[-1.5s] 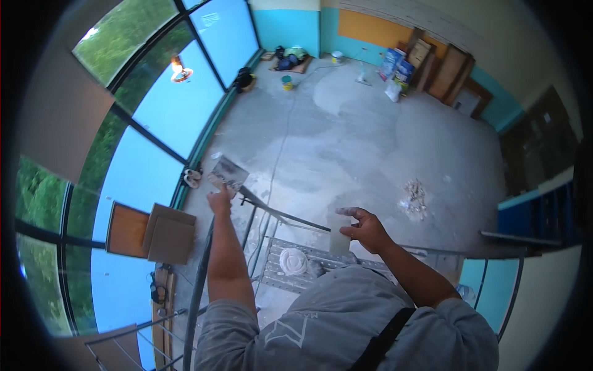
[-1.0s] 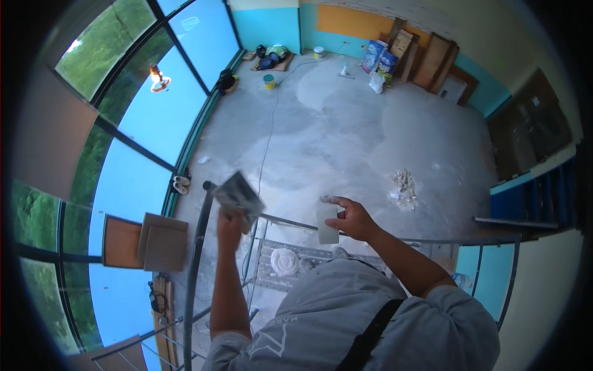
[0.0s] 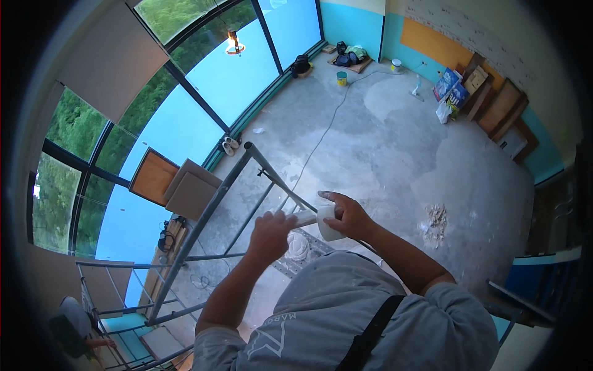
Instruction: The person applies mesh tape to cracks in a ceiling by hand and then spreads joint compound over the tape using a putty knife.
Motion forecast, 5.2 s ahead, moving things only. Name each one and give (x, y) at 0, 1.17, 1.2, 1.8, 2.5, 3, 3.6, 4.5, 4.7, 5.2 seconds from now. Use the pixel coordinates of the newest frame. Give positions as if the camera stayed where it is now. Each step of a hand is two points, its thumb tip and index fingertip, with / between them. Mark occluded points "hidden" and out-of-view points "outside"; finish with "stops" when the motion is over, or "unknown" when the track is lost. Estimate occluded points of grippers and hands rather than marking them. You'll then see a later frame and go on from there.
wide metal putty knife: (304, 219) (242, 160) (244, 158) (256, 146) (251, 145) (251, 145) (251, 145) hidden hidden hidden
roll of white mesh tape: (329, 224) (341, 233) (344, 233) (345, 231) (261, 153) (245, 143) (224, 148) hidden hidden hidden
strip of white mesh tape: hidden hidden hidden hidden (330, 183) (344, 205) (240, 201) hidden hidden hidden
left hand: (284, 232)/(294, 221) (233, 165)/(235, 166) (235, 162)/(237, 163) (250, 149)/(242, 153) (264, 170)/(266, 162) (252, 153)/(252, 147) (216, 192)/(226, 185) unknown
right hand: (328, 221)/(324, 198) (343, 224)/(348, 199) (346, 224)/(352, 199) (349, 223)/(362, 202) (325, 185)/(329, 180) (339, 206)/(340, 203) (260, 224)/(250, 211) unknown

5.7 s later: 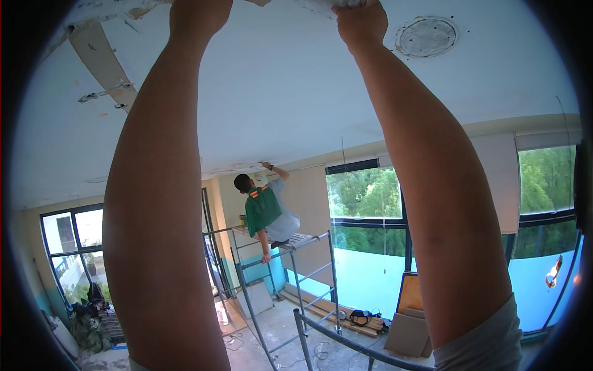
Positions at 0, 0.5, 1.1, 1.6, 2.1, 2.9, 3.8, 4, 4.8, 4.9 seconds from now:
strip of white mesh tape: (301, 3) (303, 5) outside (295, 2) (299, 2) outside outside outside outside outside
left hand: outside outside outside outside outside outside outside (224, 14)/(197, 20) outside outside
right hand: (337, 7)/(354, 8) (338, 5)/(354, 7) (332, 6)/(347, 8) (314, 1)/(339, 10) (328, 13)/(346, 18) (312, 33)/(331, 21) (336, 19)/(352, 8) (349, 8)/(365, 5) (366, 51)/(371, 69) (367, 117)/(375, 120)

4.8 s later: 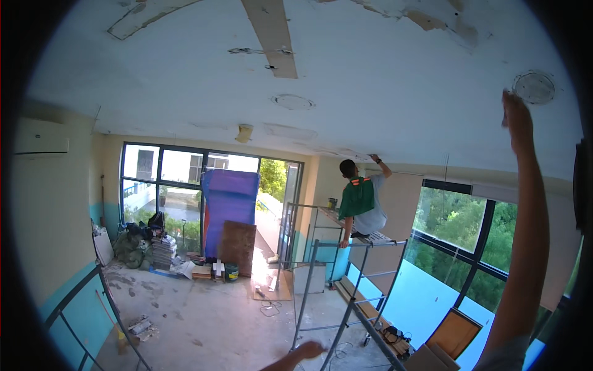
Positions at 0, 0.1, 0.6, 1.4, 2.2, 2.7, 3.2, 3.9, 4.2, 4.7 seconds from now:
left hand: (323, 350)/(314, 349) outside/(298, 370) outside outside (221, 364)/(217, 364) outside outside outside outside outside
right hand: (497, 90)/(498, 106) (489, 146)/(493, 149) outside/(337, 366) outside outside outside unknown

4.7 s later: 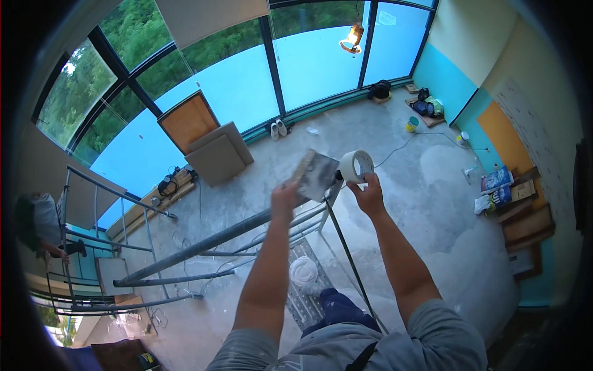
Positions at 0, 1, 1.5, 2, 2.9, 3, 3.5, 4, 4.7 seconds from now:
right hand: (350, 186)/(360, 179) (197, 312)/(180, 293) outside/(226, 370) (247, 353)/(230, 345) (253, 367)/(239, 361) (256, 366)/(241, 360) (250, 359)/(237, 353) outside/(239, 370) unknown

